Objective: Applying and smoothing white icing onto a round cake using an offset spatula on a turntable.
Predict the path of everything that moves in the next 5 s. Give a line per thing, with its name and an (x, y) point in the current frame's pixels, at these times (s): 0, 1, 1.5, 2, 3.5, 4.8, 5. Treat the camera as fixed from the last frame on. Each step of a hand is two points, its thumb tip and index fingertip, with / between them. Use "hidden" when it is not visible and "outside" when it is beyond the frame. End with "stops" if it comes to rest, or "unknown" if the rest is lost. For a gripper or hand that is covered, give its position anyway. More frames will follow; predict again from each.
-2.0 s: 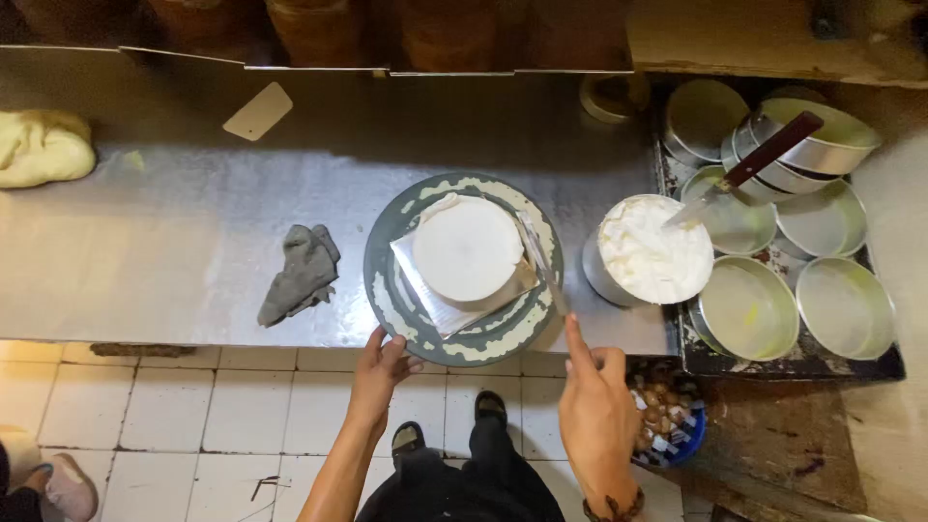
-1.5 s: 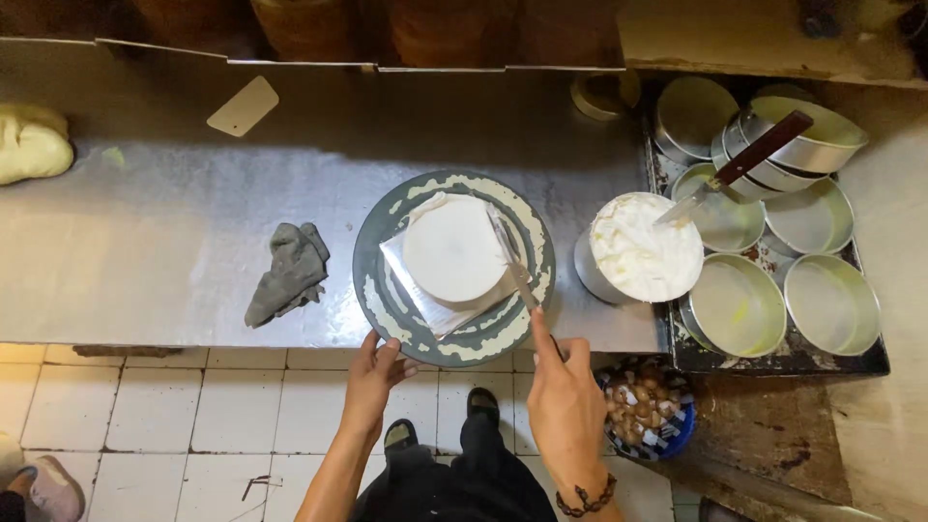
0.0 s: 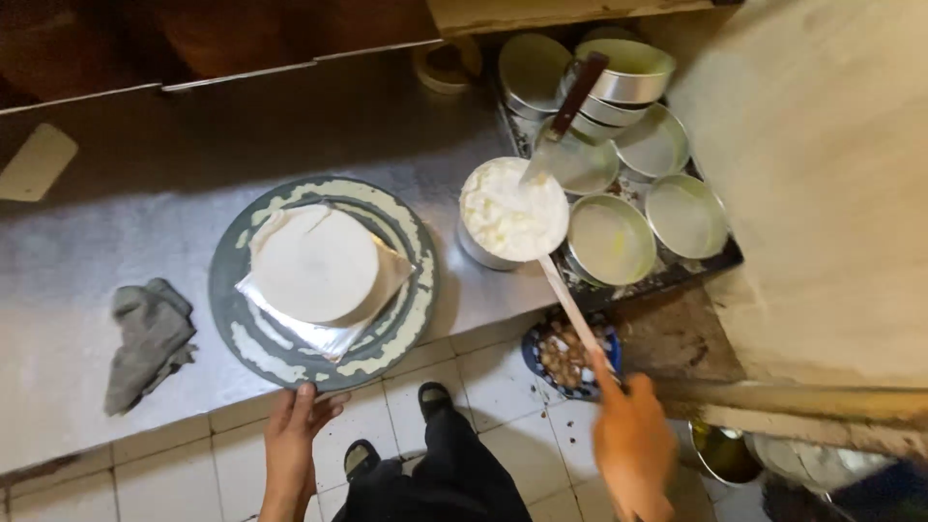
black-handled icing spatula: (568, 307) (425, 282) (394, 314) (518, 320) (421, 282) (548, 258) (549, 289)
worn green cake turntable: (323, 284) (353, 275) (350, 277) (337, 283) (345, 276) (328, 283) (313, 291)
white iced round cake on a square foil board: (316, 268) (351, 258) (349, 260) (334, 267) (346, 258) (324, 267) (308, 275)
left hand: (305, 386)/(321, 387) (299, 369)/(292, 351) (300, 375)/(300, 353) (257, 423)/(276, 406) (284, 366)/(279, 349) (267, 399)/(300, 387) (285, 395)/(312, 394)
right hand: (618, 415)/(596, 355) (458, 353)/(442, 303) (436, 381)/(414, 329) (538, 363)/(527, 337) (459, 359)/(441, 308) (550, 321)/(553, 282) (569, 363)/(557, 311)

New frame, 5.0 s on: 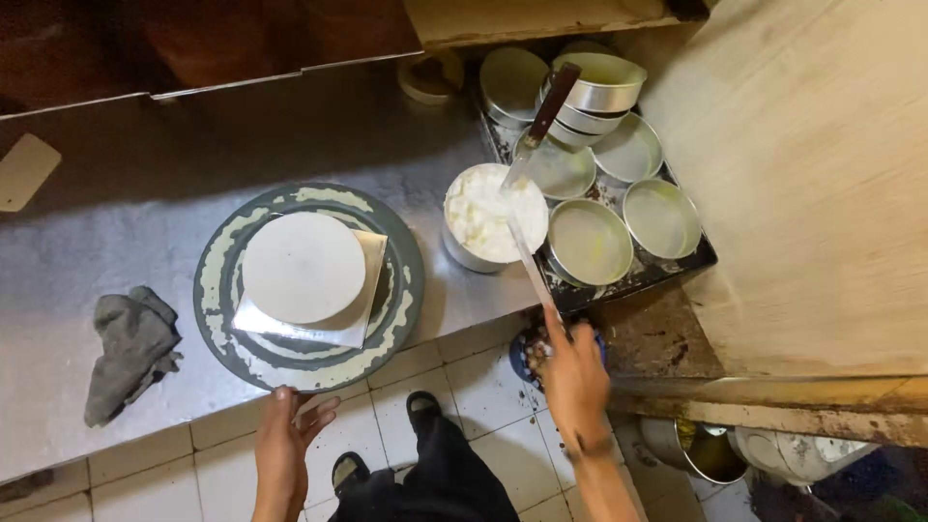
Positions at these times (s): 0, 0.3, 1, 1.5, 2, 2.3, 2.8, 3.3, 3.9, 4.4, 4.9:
black-handled icing spatula: (541, 287) (577, 334) (414, 282) (388, 290) (589, 305) (523, 245) (499, 330) (415, 287) (378, 316) (513, 328) (545, 347)
worn green cake turntable: (309, 287) (341, 286) (336, 279) (336, 279) (355, 276) (302, 279) (337, 279) stops
white iced round cake on a square foil board: (304, 271) (336, 270) (335, 262) (336, 262) (356, 258) (296, 263) (335, 262) stops
left hand: (280, 390)/(306, 390) (271, 372)/(278, 359) (272, 365)/(282, 346) (273, 366)/(283, 348) (264, 385)/(284, 368) (284, 378)/(308, 367) (251, 349)/(245, 333) (270, 364)/(274, 343) (278, 365)/(280, 345) (279, 386)/(303, 374) (246, 352)/(245, 335)
right hand: (561, 360)/(549, 309) (613, 430)/(604, 385) (451, 354)/(433, 305) (425, 363)/(408, 315) (592, 365)/(596, 342) (527, 309)/(531, 268) (529, 415)/(518, 366) (447, 356)/(429, 307) (420, 376)/(399, 333) (526, 368)/(524, 341) (571, 430)/(565, 388)

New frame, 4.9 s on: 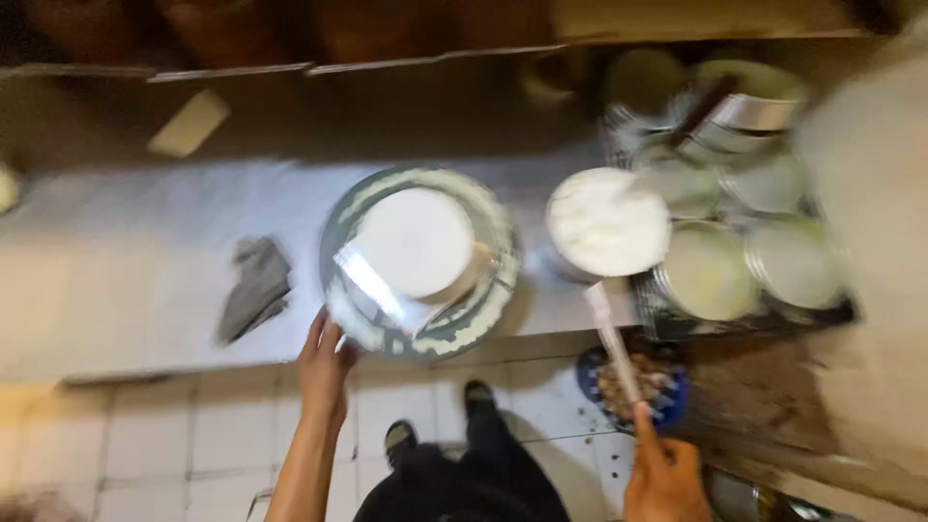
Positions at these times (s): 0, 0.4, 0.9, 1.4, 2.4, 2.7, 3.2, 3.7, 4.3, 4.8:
black-handled icing spatula: (622, 365) (518, 295) (491, 297) (560, 329) (547, 310) (494, 286) (469, 285) (405, 348) (578, 255) (584, 354)
worn green cake turntable: (420, 262) (418, 268) (420, 270) (423, 269) (413, 262) (405, 269) (402, 270) (401, 269) (372, 266) (422, 274)
white iced round cake on a square foil board: (415, 246) (418, 251) (419, 253) (425, 253) (415, 247) (407, 253) (402, 254) (405, 253) (372, 250) (425, 260)
left hand: (331, 325)/(331, 308) (351, 337)/(352, 318) (359, 342)/(362, 322) (343, 347)/(358, 327) (334, 322)/(331, 306) (336, 334)/(335, 317) (341, 337)/(342, 317) (347, 338)/(346, 320) (357, 364)/(368, 351) (345, 323)/(344, 307)
right hand: (641, 458)/(640, 413) (544, 371)/(534, 322) (519, 368)/(504, 318) (583, 409)/(574, 360) (560, 381)/(557, 338) (516, 357)/(508, 306) (492, 357)/(481, 309) (464, 406)/(443, 359) (573, 322)/(583, 278) (604, 446)/(598, 395)

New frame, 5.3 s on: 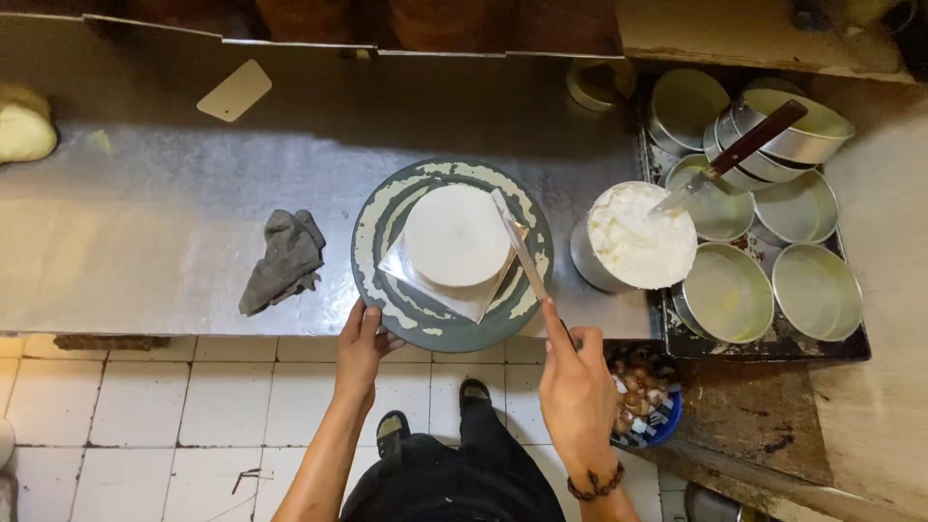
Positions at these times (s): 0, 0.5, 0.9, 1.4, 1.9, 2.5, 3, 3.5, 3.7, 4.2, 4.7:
black-handled icing spatula: (532, 273) (503, 277) (460, 356) (640, 299) (608, 409) (599, 308) (562, 292) stops
grey cloth rag: (286, 260) (286, 260) (286, 260) (286, 260) (290, 252) (307, 397) (346, 508) outside outside (461, 426) (556, 366)
left hand: (374, 312)/(378, 291) (381, 319)/(384, 301) (370, 327)/(378, 311) (350, 346)/(358, 334) (336, 280)/(328, 253) (319, 386)/(338, 370) (368, 436)/(377, 402) (334, 456)/(350, 450) (428, 454)/(447, 442) (464, 436)/(472, 454) (398, 357)/(387, 341)
right hand: (552, 351)/(545, 303) (522, 348)/(515, 303) (507, 406)/(485, 363) (622, 352)/(636, 316) (601, 463)/(604, 430) (568, 371)/(576, 367) (439, 460)/(419, 380) (446, 452)/(432, 435) (426, 445)/(416, 446) (458, 423)/(443, 435) (559, 335)/(537, 335)

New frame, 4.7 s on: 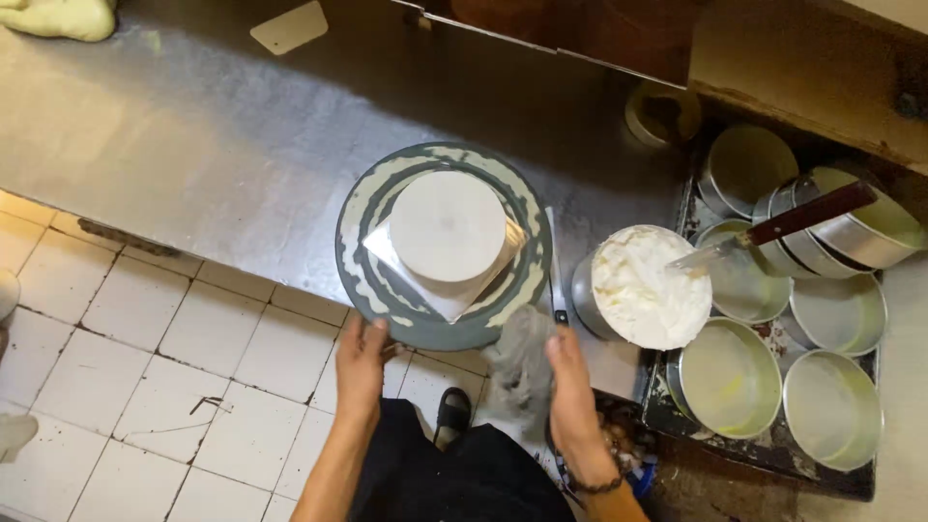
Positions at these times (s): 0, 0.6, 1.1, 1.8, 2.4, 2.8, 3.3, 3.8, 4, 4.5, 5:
white iced round cake on a square foil board: (447, 229) (453, 219) (443, 221) (448, 210) (451, 216) stops
grey cloth rag: (521, 365) (515, 329) (493, 296) (521, 276) (530, 270) (499, 289) (515, 290) (493, 294) (485, 304) (521, 295) (485, 305)
left hand: (381, 323)/(378, 307) (411, 302)/(366, 289) (432, 322)/(411, 311) (402, 294)/(391, 283) (422, 303)/(411, 292) (436, 308)/(430, 305) (395, 301)/(410, 298) (419, 300)/(405, 295) (427, 303)/(412, 294) (398, 308)/(414, 313) (447, 320)/(446, 313)
right hand: (549, 343)/(527, 338) (512, 274)/(515, 264) (483, 315)/(484, 300) (513, 297)/(514, 267) (529, 299)/(523, 263) (495, 328)/(488, 284) (515, 325)/(505, 273) (484, 336)/(482, 286) (474, 346)/(467, 291) (507, 328)/(501, 278) (468, 337)/(464, 289)

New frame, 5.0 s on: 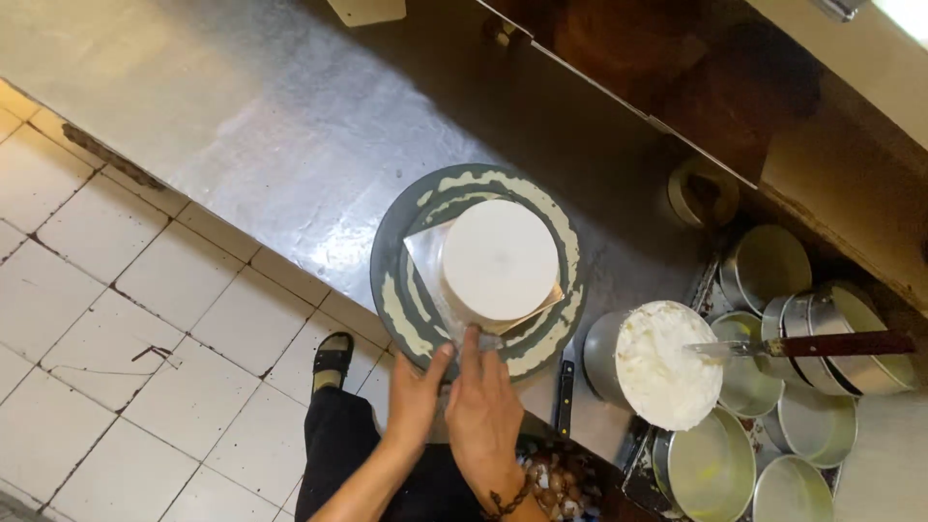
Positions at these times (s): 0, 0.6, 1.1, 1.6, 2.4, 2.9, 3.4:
worn green cake turntable: (478, 273) (469, 278) (485, 285) (475, 298) stops
white iced round cake on a square foil board: (496, 262) (488, 269) (488, 269) (482, 277) (420, 410) (393, 500) outside
grey cloth rag: (478, 339) (463, 354) (309, 247) (320, 174) stops
left hand: (447, 350)/(444, 341) (414, 369)/(447, 366) (269, 240)/(275, 228) (412, 225)/(422, 215) (334, 380)/(360, 369) (316, 451)/(340, 419) (283, 473)/(320, 428)
right hand: (463, 373)/(474, 325) (448, 382)/(455, 337) (528, 378)/(514, 375) (524, 369)/(538, 354) (436, 482)/(457, 410) (461, 502)/(469, 437) (436, 509)/(452, 442)

